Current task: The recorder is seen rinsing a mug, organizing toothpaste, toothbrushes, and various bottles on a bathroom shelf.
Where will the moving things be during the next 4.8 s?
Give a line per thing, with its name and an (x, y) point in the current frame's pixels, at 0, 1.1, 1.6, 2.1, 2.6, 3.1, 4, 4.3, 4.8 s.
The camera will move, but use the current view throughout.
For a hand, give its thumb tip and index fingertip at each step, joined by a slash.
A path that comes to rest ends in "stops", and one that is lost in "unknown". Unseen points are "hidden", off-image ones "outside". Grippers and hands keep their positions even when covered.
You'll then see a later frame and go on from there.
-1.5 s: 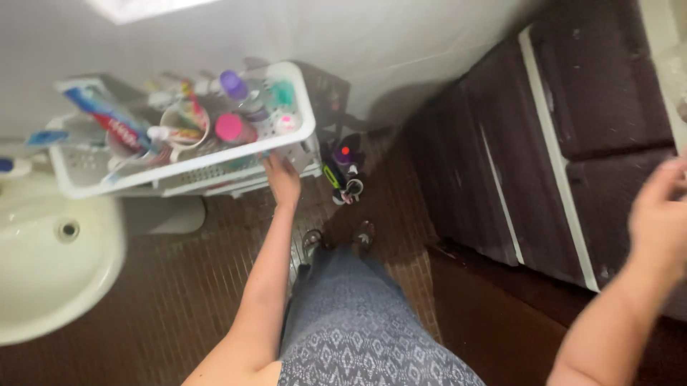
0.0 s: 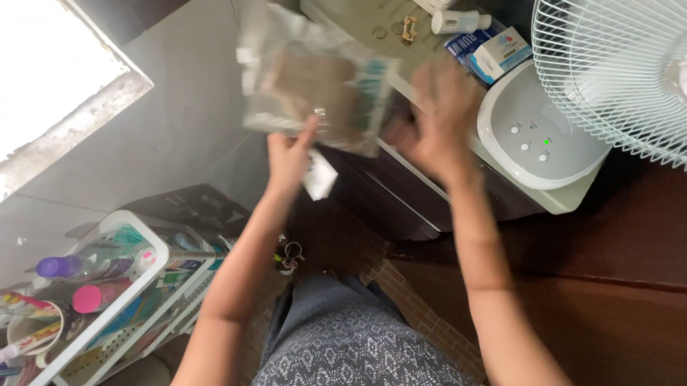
clear plastic packet with beige fabric: (317, 84) (208, 195) (62, 302) (110, 360) (192, 268) hidden hidden hidden hidden
white card tag with blue logo: (318, 175) (232, 281) (142, 373) outside (193, 312) (196, 242) (221, 323) (212, 285) (222, 303)
white and blue soap box: (501, 54) (452, 12) (366, 103) (244, 233) (259, 312) (241, 278) (214, 292) (225, 290) (273, 294)
small white bottle: (459, 21) hidden hidden (275, 139) (265, 280) (249, 254) (207, 268) (200, 255) hidden
left hand: (314, 119)/(314, 122) (207, 231)/(206, 224) (88, 335)/(77, 326) outside/(113, 385) (177, 300)/(176, 283) (182, 231)/(180, 228) (229, 291)/(237, 288) (200, 261)/(197, 259) (201, 236)/(196, 235)
right hand: (386, 124)/(419, 64) (473, 17)/outside unknown

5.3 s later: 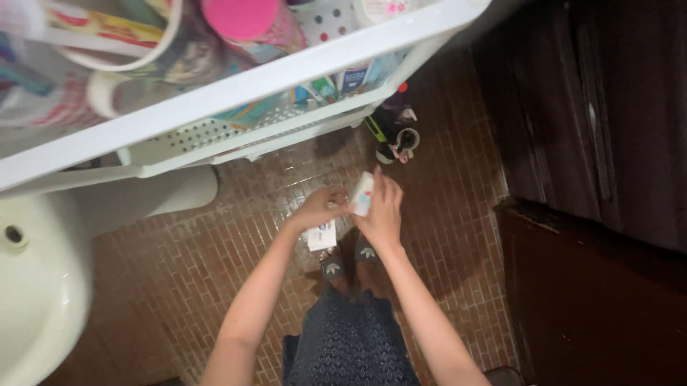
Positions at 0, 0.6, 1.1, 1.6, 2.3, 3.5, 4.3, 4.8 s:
white card tag with blue logo: (321, 236) (296, 133) (317, 144) (339, 263) outside outside outside outside
left hand: (350, 206)/(345, 187) (295, 116)/(288, 107) (298, 116)/(290, 113) (323, 255)/(321, 245) outside outside outside outside
right hand: (357, 212)/(381, 169) (377, 233)/(403, 203) (399, 252)/(419, 226) (352, 258)/(354, 247) outside outside outside outside

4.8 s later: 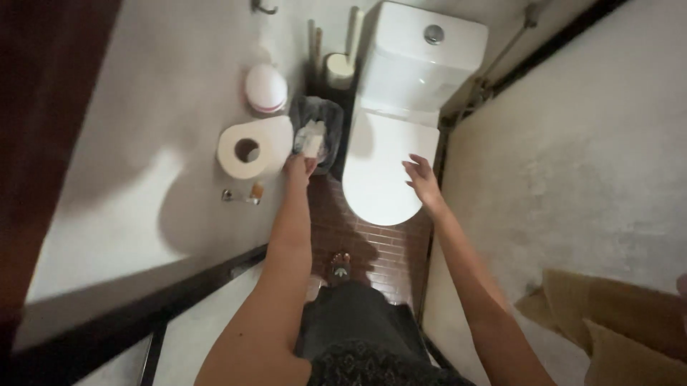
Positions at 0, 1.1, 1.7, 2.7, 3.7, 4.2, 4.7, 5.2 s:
left hand: (304, 153)/(302, 152) (418, 334)/(422, 326) outside outside outside outside outside outside
right hand: (405, 164)/(410, 155) outside/(462, 383) outside outside outside outside outside outside

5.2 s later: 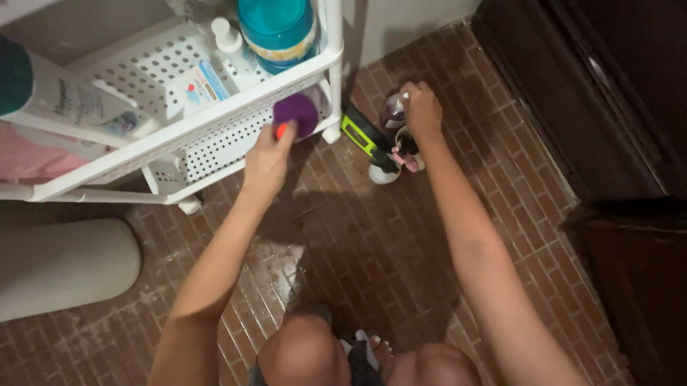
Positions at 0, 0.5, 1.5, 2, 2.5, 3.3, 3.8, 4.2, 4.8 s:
purple bottle with orange cap: (296, 115) (324, 101) (310, 94) stops
clear purple bottle with white pump: (395, 109) (412, 101) (334, 168) (268, 108) (274, 106) stops
mug holding pink scissors: (408, 146) (408, 146) (408, 146) (408, 146) (420, 129) (372, 198) (231, 143) (229, 128) (234, 125)
white bottle with black spray top: (383, 169) (383, 169) (383, 169) (383, 169) (383, 169) (383, 169) (383, 169) (383, 169) (350, 184)
left hand: (282, 146)/(293, 123) (315, 115)/(329, 81) (338, 185)/(321, 145) (274, 117)/(261, 99) (279, 115)/(246, 96) (364, 220)/(356, 171) (234, 153)/(219, 136) (241, 134)/(239, 130) (305, 223)/(280, 179)
right hand: (403, 100)/(404, 89) (429, 87)/(435, 61) (331, 175)/(335, 157) (449, 135)/(458, 121) (429, 151)/(425, 148) (394, 225)/(385, 223) (388, 175)/(391, 162) (408, 171)/(422, 146) (343, 192)/(358, 160)

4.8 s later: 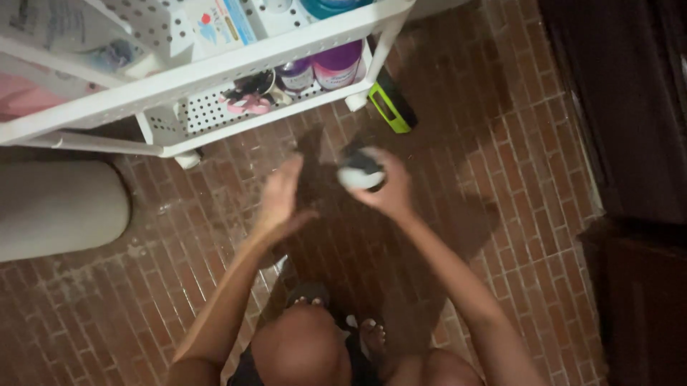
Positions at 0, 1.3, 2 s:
white bottle with black spray top: (362, 172) (180, 119) (180, 133)
lime green scrub brush: (391, 107) (379, 98) (375, 176)
left hand: (314, 209)/(295, 159) (208, 123)/(160, 136) (208, 147)/(163, 141)
right hand: (358, 182)/(380, 151) (383, 125)/(387, 115) (385, 182)/(394, 173)

